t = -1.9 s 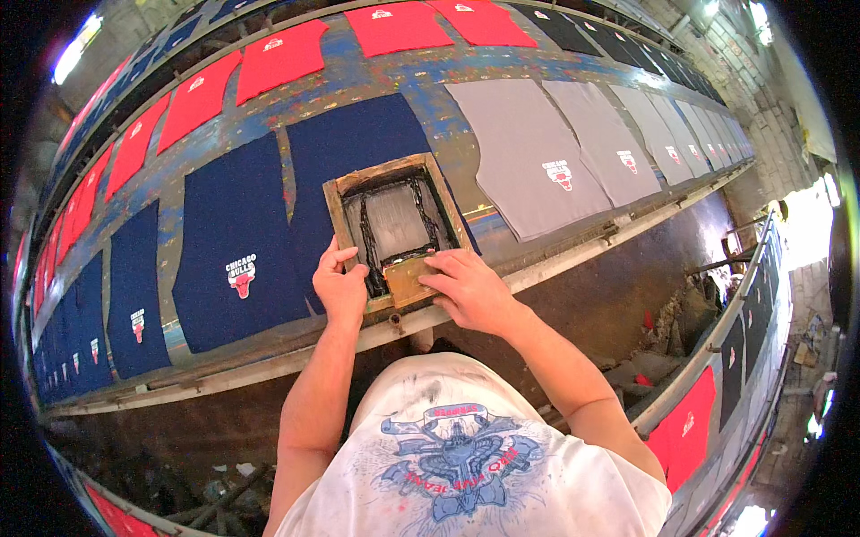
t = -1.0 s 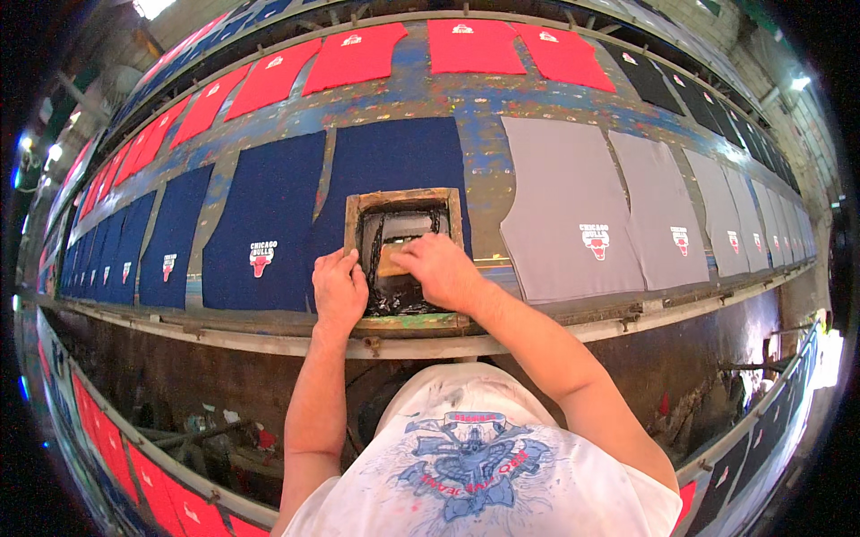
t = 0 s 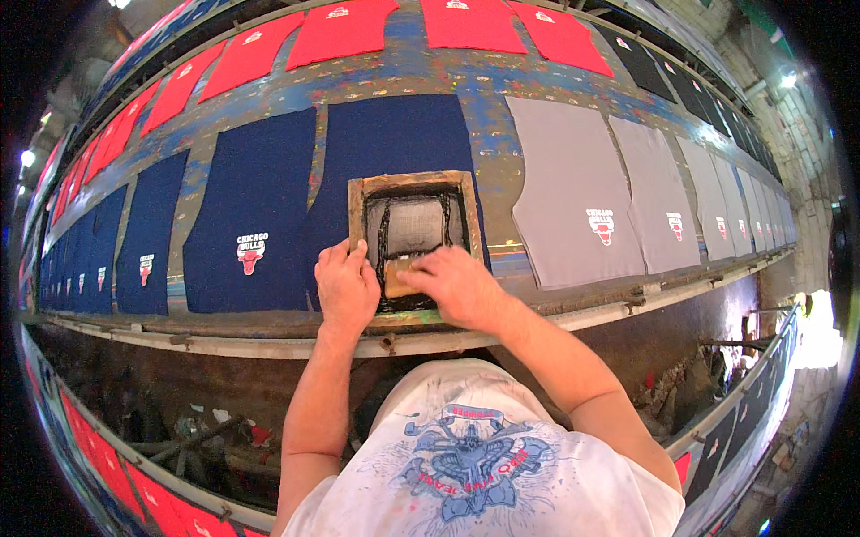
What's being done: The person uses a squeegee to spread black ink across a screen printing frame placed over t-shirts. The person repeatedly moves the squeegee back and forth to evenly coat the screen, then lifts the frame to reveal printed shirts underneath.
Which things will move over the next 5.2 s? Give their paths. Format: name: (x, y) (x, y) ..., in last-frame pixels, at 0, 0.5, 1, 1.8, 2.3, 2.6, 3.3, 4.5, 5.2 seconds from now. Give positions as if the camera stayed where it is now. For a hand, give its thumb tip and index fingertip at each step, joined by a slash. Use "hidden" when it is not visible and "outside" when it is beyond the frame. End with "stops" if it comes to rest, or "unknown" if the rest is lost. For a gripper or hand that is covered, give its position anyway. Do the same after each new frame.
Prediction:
wooden screen printing frame: (415, 250) (414, 250) (456, 217) (596, 239) stops
wooden squeegee: (407, 275) (418, 304) (453, 288) (591, 290) (587, 285) (586, 281) (590, 274) (589, 278) (594, 272)
left hand: (365, 264)/(362, 243) (363, 277)/(360, 243) (386, 259)/(390, 222) (552, 270)/(559, 254) (552, 266)/(557, 252) (551, 263)/(553, 246) (556, 258)/(560, 245) (556, 250)/(556, 233) (559, 251)/(557, 231)
right hand: (432, 291)/(405, 276) (462, 292)/(464, 261) (506, 284)/(511, 250) (639, 274)/(635, 261) (639, 272)/(634, 258) (644, 268)/(643, 252) (619, 294)/(617, 278) (619, 285)/(609, 273) (619, 284)/(608, 268)

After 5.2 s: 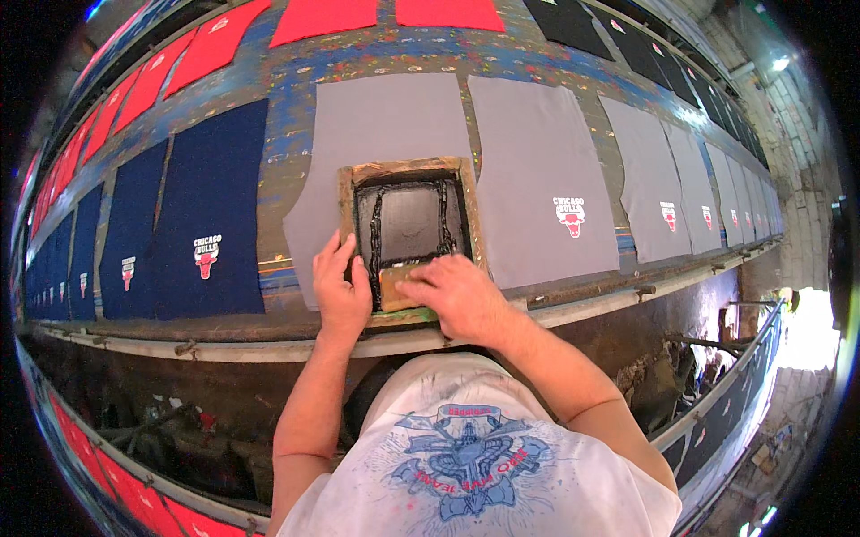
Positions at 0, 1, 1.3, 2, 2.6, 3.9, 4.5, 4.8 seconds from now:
wooden screen printing frame: (410, 240) (512, 215) (562, 222) (562, 226) (556, 223) (540, 227) (548, 225) (554, 228)
wooden squeegee: (404, 286) (509, 291) (563, 281) (570, 279) (572, 278) (543, 198) (550, 203) (552, 234)
left hand: (355, 261)/(351, 237) (445, 251)/(444, 222) (513, 246)/(514, 224) (511, 247)/(510, 231) (517, 248)/(519, 232) (503, 253)/(504, 238) (509, 250)/(512, 242) (513, 253)/(518, 248)
right hand: (434, 304)/(405, 285) (565, 284)/(572, 244) (599, 273)/(606, 243) (598, 272)/(602, 242) (598, 296)/(605, 272) (580, 205)/(568, 191) (584, 206)/(567, 194) (584, 246)/(570, 231)

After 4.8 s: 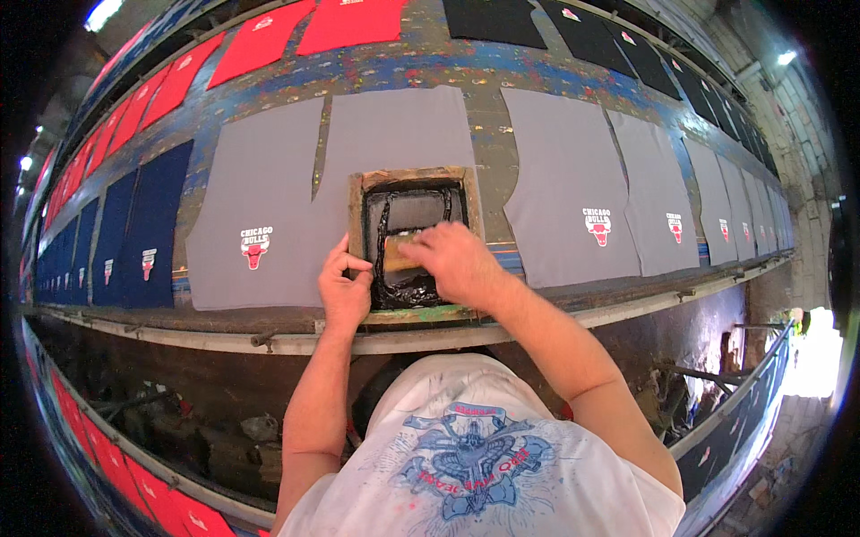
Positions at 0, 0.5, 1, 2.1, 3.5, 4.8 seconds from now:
wooden screen printing frame: (418, 246) (415, 243) (436, 228) (586, 236) stops
wooden squeegee: (406, 252) (413, 306) (426, 302) (586, 288) (606, 275) (606, 242)
left hand: (366, 272)/(367, 267) (365, 275)/(366, 270) (366, 263)/(358, 251) (545, 260)/(545, 251) (549, 254)/(550, 245) (547, 246)/(547, 227)
right hand: (435, 266)/(407, 249) (433, 330)/(424, 295) (499, 275)/(504, 236) (625, 266)/(626, 241) (616, 283)/(609, 268) (613, 247)/(601, 238)

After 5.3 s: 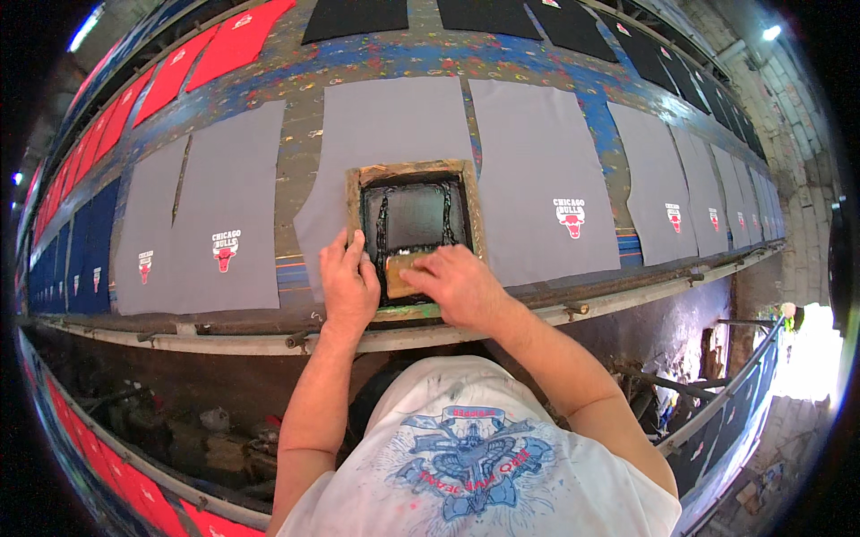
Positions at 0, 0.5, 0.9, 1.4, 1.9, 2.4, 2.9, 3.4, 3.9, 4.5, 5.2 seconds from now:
wooden screen printing frame: (415, 242) (414, 240) (466, 213) (562, 223) (561, 226) (550, 225) (557, 222) (554, 226) (554, 227) (560, 229) (582, 216)
wooden squeegee: (410, 274) (421, 301) (479, 285) (582, 280) (583, 278) (583, 278) (578, 270) (566, 201) (568, 262) (570, 264) (583, 275)
left hand: (362, 260)/(357, 233) (361, 272)/(356, 235) (398, 255)/(391, 220) (517, 256)/(519, 233) (513, 257)/(512, 237) (516, 253)/(513, 232) (520, 249)/(519, 230) (511, 242)/(510, 221) (513, 241)/(510, 223) (520, 250)/(518, 225) (531, 250)/(530, 215)
right hand: (432, 291)/(409, 275) (466, 287)/(473, 249) (525, 275)/(526, 242) (607, 270)/(606, 249) (605, 275)/(603, 253) (607, 279)/(615, 255) (592, 283)/(585, 269) (581, 205)/(567, 192) (586, 262)/(572, 254) (586, 278)/(572, 264) (623, 273)/(625, 241)

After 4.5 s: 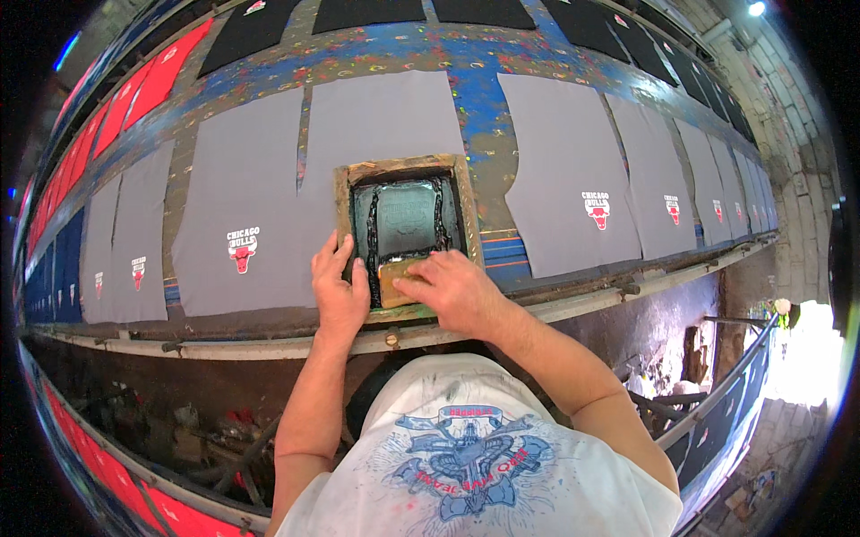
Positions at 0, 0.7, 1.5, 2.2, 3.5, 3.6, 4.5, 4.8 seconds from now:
wooden screen printing frame: (408, 238) (418, 222) (591, 219) (588, 219) (582, 224) stops
wooden squeegee: (403, 281) (419, 294) (597, 271) (596, 267) (595, 195) (590, 196) (577, 214) (585, 267)
left hand: (355, 264)/(350, 237) (352, 267)/(345, 229) (550, 252)/(554, 230) (548, 249)/(549, 229) (550, 237)/(537, 211) stops
right hand: (431, 297)/(401, 281) (487, 290)/(492, 248) (633, 261)/(631, 240) (630, 256)/(625, 238) (609, 211)/(608, 196) (606, 214)/(603, 198) (606, 225)/(591, 209) (610, 281)/(598, 265)

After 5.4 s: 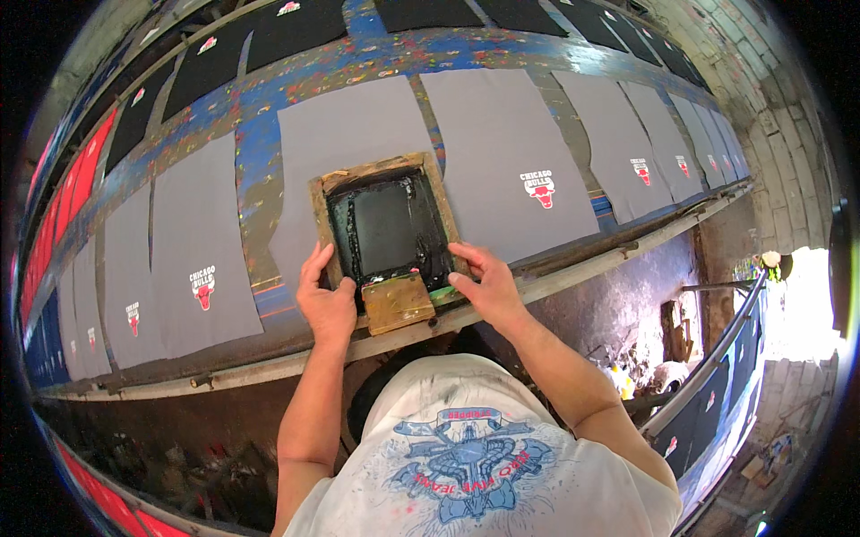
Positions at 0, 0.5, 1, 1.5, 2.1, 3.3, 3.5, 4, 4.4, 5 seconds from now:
wooden screen printing frame: (387, 238) (456, 204) (533, 200) (534, 200) (530, 201) (519, 200) (518, 202) (528, 204) stops
wooden squeegee: (398, 303) (468, 277) (551, 253) (560, 249) (560, 249) (552, 235) (538, 191) (551, 230) (533, 165) (555, 249)
left hand: (345, 278)/(329, 243) (406, 253)/(400, 215) (495, 238)/(492, 216) (497, 235)/(495, 214) (500, 232)/(495, 212) (490, 237)/(479, 212) (491, 237)/(473, 207) (490, 228)/(482, 204) (494, 223)/(492, 202) (497, 232)/(491, 201)
right hand: (450, 277)/(449, 247) (516, 258)/(514, 230) (579, 239)/(579, 218) (580, 236)/(578, 215) (597, 262)/(603, 234) (569, 231)/(553, 223) (555, 188)/(537, 182) (567, 232)/(552, 224) (550, 172)/(530, 163) (572, 269)/(557, 250)

